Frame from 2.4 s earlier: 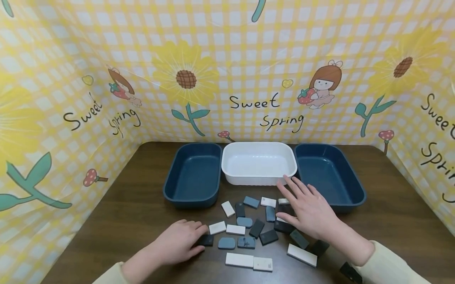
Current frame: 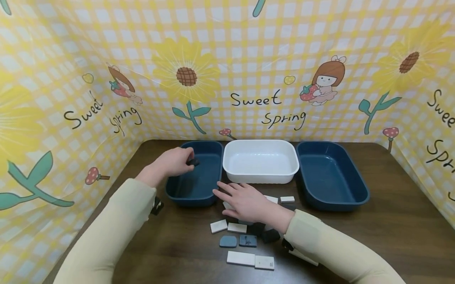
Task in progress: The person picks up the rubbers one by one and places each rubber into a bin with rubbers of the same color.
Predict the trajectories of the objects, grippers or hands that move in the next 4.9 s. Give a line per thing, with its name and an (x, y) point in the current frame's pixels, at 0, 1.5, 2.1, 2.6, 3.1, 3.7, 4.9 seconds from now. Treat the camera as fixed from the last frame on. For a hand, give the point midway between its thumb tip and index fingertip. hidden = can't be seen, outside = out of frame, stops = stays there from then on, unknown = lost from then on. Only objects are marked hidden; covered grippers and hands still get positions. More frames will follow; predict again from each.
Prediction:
left hand: (186, 163) (188, 156) (188, 158) (189, 150) (189, 151) (214, 169) (222, 178)
right hand: (210, 201) (211, 200) (212, 200) (213, 201) (238, 186) (244, 196) (243, 198)

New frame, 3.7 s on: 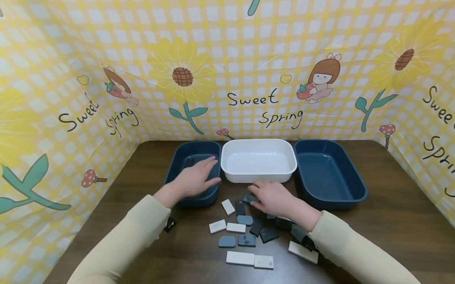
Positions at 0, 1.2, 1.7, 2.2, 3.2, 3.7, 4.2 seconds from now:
blue-grey rubber: (250, 200) hidden (246, 178) (240, 158) (237, 171) stops
left hand: (212, 169) (220, 178) stops
right hand: (242, 195) (242, 198) (237, 180) (233, 160) (230, 170) (229, 169) (236, 157)

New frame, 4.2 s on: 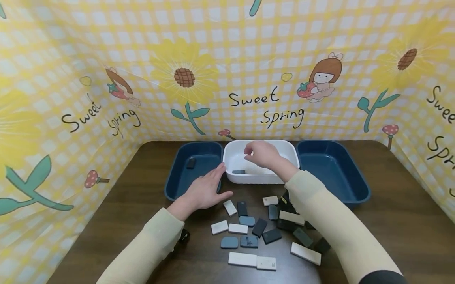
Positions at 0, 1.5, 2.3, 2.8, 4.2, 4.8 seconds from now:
white rubber with a small mark: (270, 200) (270, 200) (269, 198) (273, 194) (312, 146) (309, 152)
right hand: (237, 157) (262, 198) (262, 197) (265, 195) (303, 147) unknown

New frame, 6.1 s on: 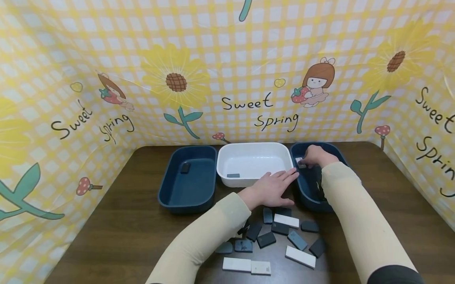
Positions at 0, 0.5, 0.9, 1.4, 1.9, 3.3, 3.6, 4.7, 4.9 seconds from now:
black rubber: (237, 213) (237, 213) (237, 213) (237, 213) (237, 213) (238, 211) (238, 210) (206, 170) (199, 165)
right hand: (293, 162) (298, 155) (297, 154) (285, 169) (278, 184) (278, 188) unknown

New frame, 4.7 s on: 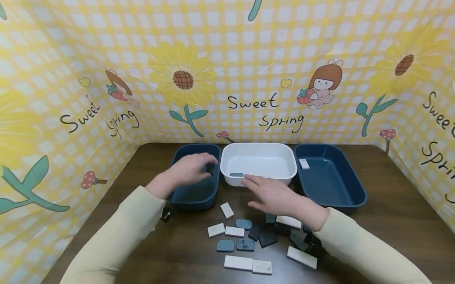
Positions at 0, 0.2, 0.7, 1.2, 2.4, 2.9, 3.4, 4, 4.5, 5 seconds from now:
black rubber: (210, 168) (203, 162) (203, 157) hidden hidden hidden (195, 167) stops
left hand: (207, 170) (202, 163) (198, 157) (194, 162) (198, 160) (195, 159) (189, 179) (208, 222) (213, 223) (216, 221)
right hand: (237, 192) (223, 197) (214, 203) (214, 200) (212, 202) (211, 201) (225, 196) (295, 174) (338, 172) (345, 178)

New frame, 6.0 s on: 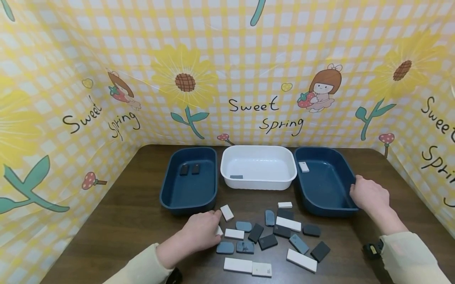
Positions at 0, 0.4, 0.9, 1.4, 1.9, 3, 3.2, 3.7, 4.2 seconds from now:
white rubber: (218, 231) (219, 230) (228, 222) (258, 199) (289, 181) (315, 181) hidden hidden hidden
left hand: (213, 225) (212, 229) (222, 218) (252, 198) (283, 180) (307, 178) stops

